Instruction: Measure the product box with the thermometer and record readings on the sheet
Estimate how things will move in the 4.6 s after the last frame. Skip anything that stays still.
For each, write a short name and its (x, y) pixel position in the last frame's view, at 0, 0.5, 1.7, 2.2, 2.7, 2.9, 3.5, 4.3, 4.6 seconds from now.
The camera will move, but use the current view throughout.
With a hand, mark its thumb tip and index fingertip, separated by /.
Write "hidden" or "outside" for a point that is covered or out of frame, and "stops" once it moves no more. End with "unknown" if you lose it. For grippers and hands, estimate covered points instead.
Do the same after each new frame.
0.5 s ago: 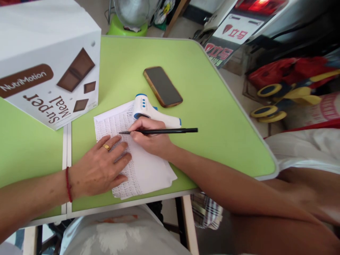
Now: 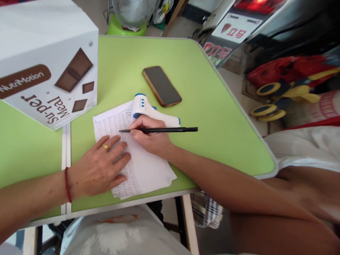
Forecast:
black pen: (158, 130) (161, 130) (156, 133) (157, 132) (159, 129) (157, 131) (159, 130) (161, 137) (148, 145)

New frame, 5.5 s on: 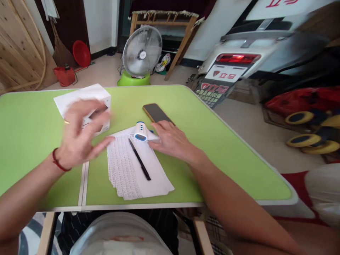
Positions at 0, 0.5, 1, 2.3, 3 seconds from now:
white and blue infrared thermometer: (148, 134) (146, 135) hidden (104, 160) (105, 160)
white NutriMotion product box: (85, 108) (87, 112) (90, 109) (103, 117) (103, 117)
left hand: (113, 137)/(115, 116) (92, 127)/(77, 110) (92, 126)/(84, 117) (100, 135)/(95, 124) (100, 134)/(94, 123)
right hand: (150, 141)/(149, 128) (150, 142)/(147, 133) (131, 130)/(131, 121) (102, 160)/(107, 161) (103, 159)/(109, 161)

